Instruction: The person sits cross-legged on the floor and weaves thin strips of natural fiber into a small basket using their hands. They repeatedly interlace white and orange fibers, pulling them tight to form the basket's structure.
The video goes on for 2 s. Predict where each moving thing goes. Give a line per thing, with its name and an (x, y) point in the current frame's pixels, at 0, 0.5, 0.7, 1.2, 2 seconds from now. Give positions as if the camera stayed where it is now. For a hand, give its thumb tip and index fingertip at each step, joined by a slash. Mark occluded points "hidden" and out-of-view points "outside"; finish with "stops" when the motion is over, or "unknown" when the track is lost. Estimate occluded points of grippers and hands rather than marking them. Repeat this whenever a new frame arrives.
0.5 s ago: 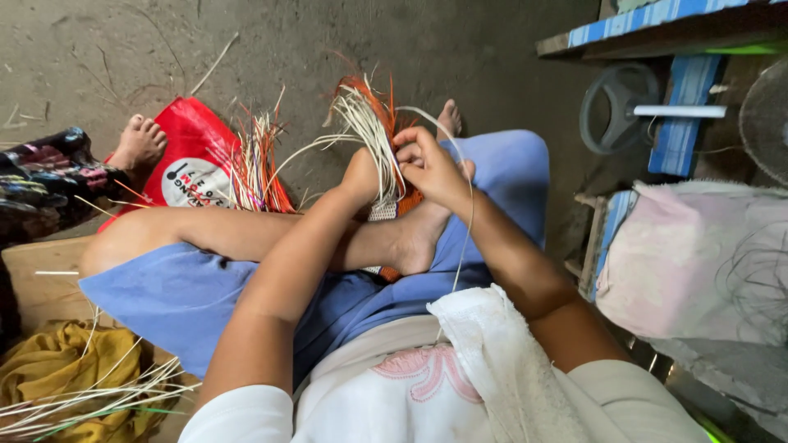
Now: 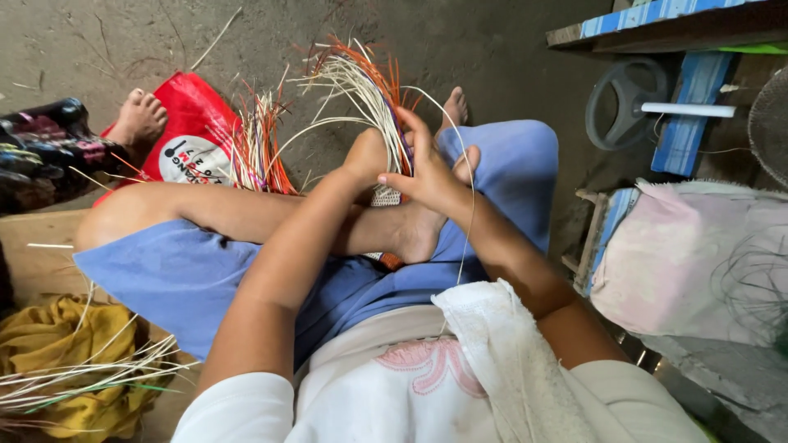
left hand: (401, 151)/(403, 158) (393, 145)/(400, 151) (397, 138)/(403, 142) (404, 130)/(410, 115) (400, 81)/(394, 69)
right hand: (383, 181)/(402, 112) (405, 166)/(424, 116) (410, 187)/(404, 157) (424, 183)/(404, 157) (519, 145)/(503, 124)

